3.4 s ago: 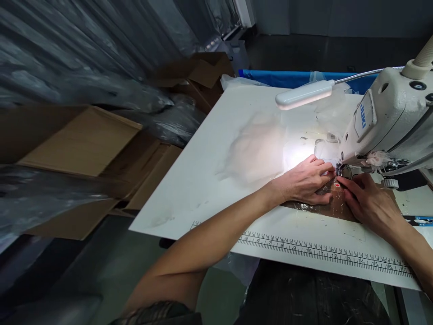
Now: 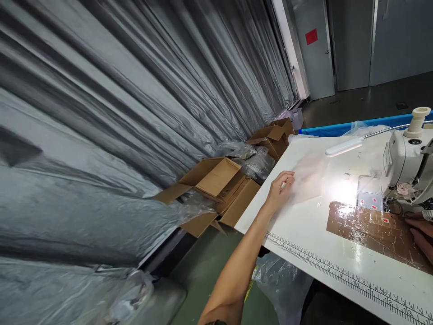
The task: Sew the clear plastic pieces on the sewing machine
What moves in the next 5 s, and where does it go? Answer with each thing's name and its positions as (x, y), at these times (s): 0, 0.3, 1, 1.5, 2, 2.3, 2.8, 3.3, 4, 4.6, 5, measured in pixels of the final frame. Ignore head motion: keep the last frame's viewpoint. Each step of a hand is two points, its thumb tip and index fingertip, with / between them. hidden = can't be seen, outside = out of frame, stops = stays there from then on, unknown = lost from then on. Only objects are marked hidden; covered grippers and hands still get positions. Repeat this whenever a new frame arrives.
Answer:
clear plastic piece: (304, 183) (358, 228) (376, 224) (383, 254) (383, 223) (387, 221) (382, 219) (372, 214) stops
left hand: (295, 177)/(297, 183) (361, 237)/(357, 240) (366, 210)/(362, 212) (388, 227)/(380, 230) (361, 205)/(366, 204) (385, 227)/(388, 227) (383, 221)/(385, 224) (373, 206)/(369, 208) (372, 227)/(367, 229) (373, 218)/(372, 222) (370, 225)/(375, 226)
right hand: (410, 231)/(399, 219) (411, 229)/(402, 219) (412, 224)/(398, 218) (398, 269)/(370, 229) (414, 220)/(408, 219) (413, 222)/(401, 219) (392, 228)/(388, 227) (385, 227)/(389, 240) (389, 221)/(377, 210) (393, 236)/(379, 225) (394, 236)/(378, 231)

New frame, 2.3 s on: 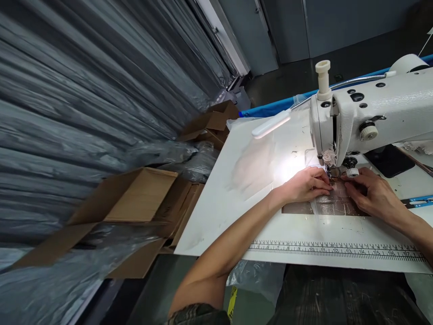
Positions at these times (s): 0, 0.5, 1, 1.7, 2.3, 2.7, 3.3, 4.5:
clear plastic piece: (329, 188) (325, 188) (317, 186) stops
left hand: (329, 193)/(332, 193) (326, 190)/(328, 191) (316, 179)/(314, 181) (318, 198)/(316, 200) (317, 190)/(318, 193) (317, 196)/(322, 196) (316, 194)/(318, 197) (319, 196)/(322, 196)
right hand: (346, 183)/(339, 183) (333, 194)/(331, 193) (328, 195)/(332, 204) (332, 187)/(323, 180) (335, 199)/(325, 193) (335, 200)/(325, 199) (332, 189)/(323, 181) (339, 190)/(326, 183)

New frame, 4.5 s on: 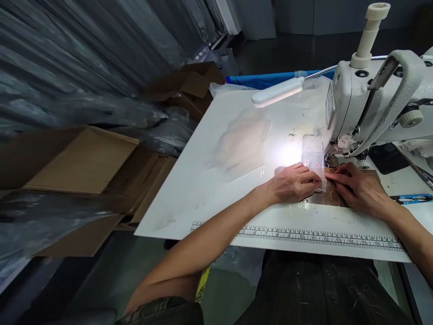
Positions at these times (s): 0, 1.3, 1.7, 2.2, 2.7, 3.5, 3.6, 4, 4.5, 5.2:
clear plastic piece: (316, 176) (315, 173) (315, 174) (315, 173) (319, 167) (318, 166) (318, 165) (318, 163) (316, 171) (316, 173)
left hand: (315, 186)/(318, 186) (320, 198)/(315, 174) (320, 196)/(313, 175) (320, 195)/(317, 169) (321, 179)/(318, 166) (320, 174)/(322, 165) (320, 174)/(321, 165) (320, 173)/(321, 164) (318, 185)/(317, 186) (317, 185)/(315, 187)
right hand: (336, 182)/(323, 174) (334, 191)/(323, 184) (333, 191)/(322, 184) (334, 190)/(323, 184) (332, 185)/(322, 178) stops

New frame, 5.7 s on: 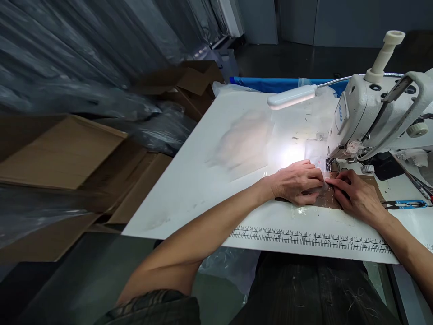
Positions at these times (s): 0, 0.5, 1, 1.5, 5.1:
clear plastic piece: (318, 174) (319, 169) (317, 163) (317, 161) hidden
left hand: (317, 192)/(320, 189) (318, 194)/(318, 189) (316, 191)/(319, 184) (316, 188)/(318, 180) (326, 106)/(327, 113)

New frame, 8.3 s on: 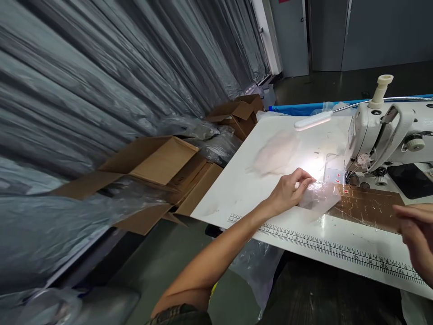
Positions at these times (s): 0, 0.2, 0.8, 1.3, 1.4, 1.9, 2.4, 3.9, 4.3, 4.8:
clear plastic piece: (320, 199) (322, 200) (331, 189) (336, 189) (336, 190) (340, 195) stops
left hand: (312, 182)/(312, 183) (326, 191)/(323, 188) (323, 166)/(324, 163) (340, 204)/(342, 184) (339, 195)/(340, 181) (341, 199)/(342, 199) (337, 195)/(335, 201) (341, 200)/(338, 202) stops
right hand: (395, 218)/(386, 211) (362, 218)/(353, 203) (345, 191)/(350, 195) (350, 191)/(350, 191) (349, 192)/(348, 192) (355, 195)/(347, 195) (350, 197)/(341, 188) (351, 199)/(340, 189) (356, 200)/(343, 193) (359, 206)/(343, 202)

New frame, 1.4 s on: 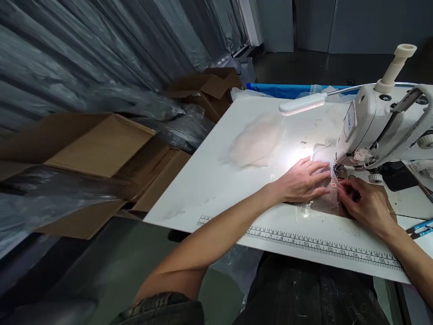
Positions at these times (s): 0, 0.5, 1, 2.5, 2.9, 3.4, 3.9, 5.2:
clear plastic piece: (325, 185) (329, 190) (326, 191) (328, 193) (328, 192) (328, 193) (327, 186) (327, 175)
left hand: (328, 191)/(329, 175) (330, 195)/(330, 194) (326, 191)/(323, 196) (330, 196)/(326, 198) (331, 196)/(327, 197) (331, 196)/(325, 199) (330, 189)/(323, 190) (328, 183)/(331, 173)
right hand: (338, 187)/(337, 187) (345, 191)/(336, 190) (338, 192)/(329, 182) (340, 194)/(329, 183) (345, 196)/(331, 188) (348, 202)/(331, 197) (345, 202)/(331, 197) (342, 198)/(331, 187)

